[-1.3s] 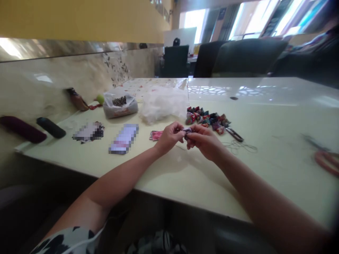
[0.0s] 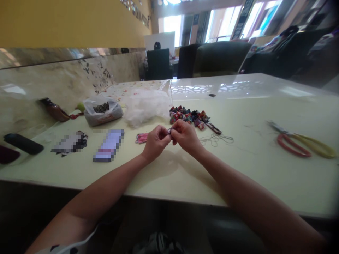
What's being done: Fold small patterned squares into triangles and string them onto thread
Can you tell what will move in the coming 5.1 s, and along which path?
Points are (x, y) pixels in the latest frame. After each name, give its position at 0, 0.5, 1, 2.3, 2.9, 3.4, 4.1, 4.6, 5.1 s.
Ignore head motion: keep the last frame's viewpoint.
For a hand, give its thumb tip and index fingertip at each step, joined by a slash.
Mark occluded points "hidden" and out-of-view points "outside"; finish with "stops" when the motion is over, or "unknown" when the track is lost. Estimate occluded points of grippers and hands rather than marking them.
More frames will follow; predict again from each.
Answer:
left hand: (171, 136)/(166, 136) (168, 129)/(162, 130) (171, 130)/(166, 132) (167, 128)/(165, 132) (167, 129)/(164, 132) (170, 132)/(164, 134) (169, 128)/(163, 130) (173, 133)/(167, 135) (168, 128)/(162, 132)

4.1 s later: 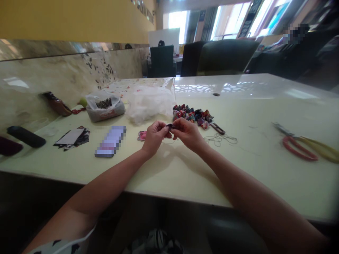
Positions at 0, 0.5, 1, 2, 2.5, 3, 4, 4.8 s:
right hand: (167, 130)/(174, 129) (176, 130)/(179, 131) (171, 129)/(176, 133) (172, 131)/(174, 136) (172, 131)/(174, 137) (173, 130)/(175, 136) (172, 126)/(175, 129) (172, 131)/(174, 130)

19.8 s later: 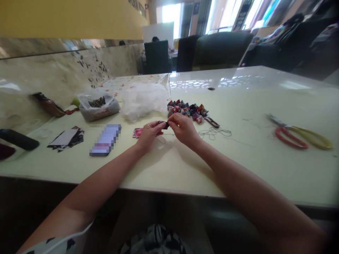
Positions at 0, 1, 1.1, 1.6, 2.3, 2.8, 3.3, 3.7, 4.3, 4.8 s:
dark patterned fabric square: (165, 125) (163, 124) (163, 125) (161, 124) (163, 125) (164, 124) (164, 124) (160, 121) (120, 103) (162, 126)
thin dark thread: (214, 133) (214, 133) (214, 133) (214, 133) (214, 133) (214, 133) (213, 134) (212, 134) (222, 132) (224, 133)
left hand: (167, 123)/(166, 124) (166, 121)/(161, 123) (166, 121)/(161, 124) (162, 118)/(160, 121) (167, 122)/(164, 124) (167, 121)/(166, 123) (165, 120)/(164, 122) (161, 115)/(159, 118) (122, 98)/(120, 102) (164, 120)/(163, 123)
right hand: (170, 122)/(170, 126) (168, 120)/(169, 124) (166, 122)/(168, 126) (167, 118)/(168, 125) (167, 124)/(169, 125) (166, 125)/(170, 124) (165, 127)/(171, 129) (159, 129)/(158, 126) (171, 120)/(172, 124) (166, 121)/(167, 125)

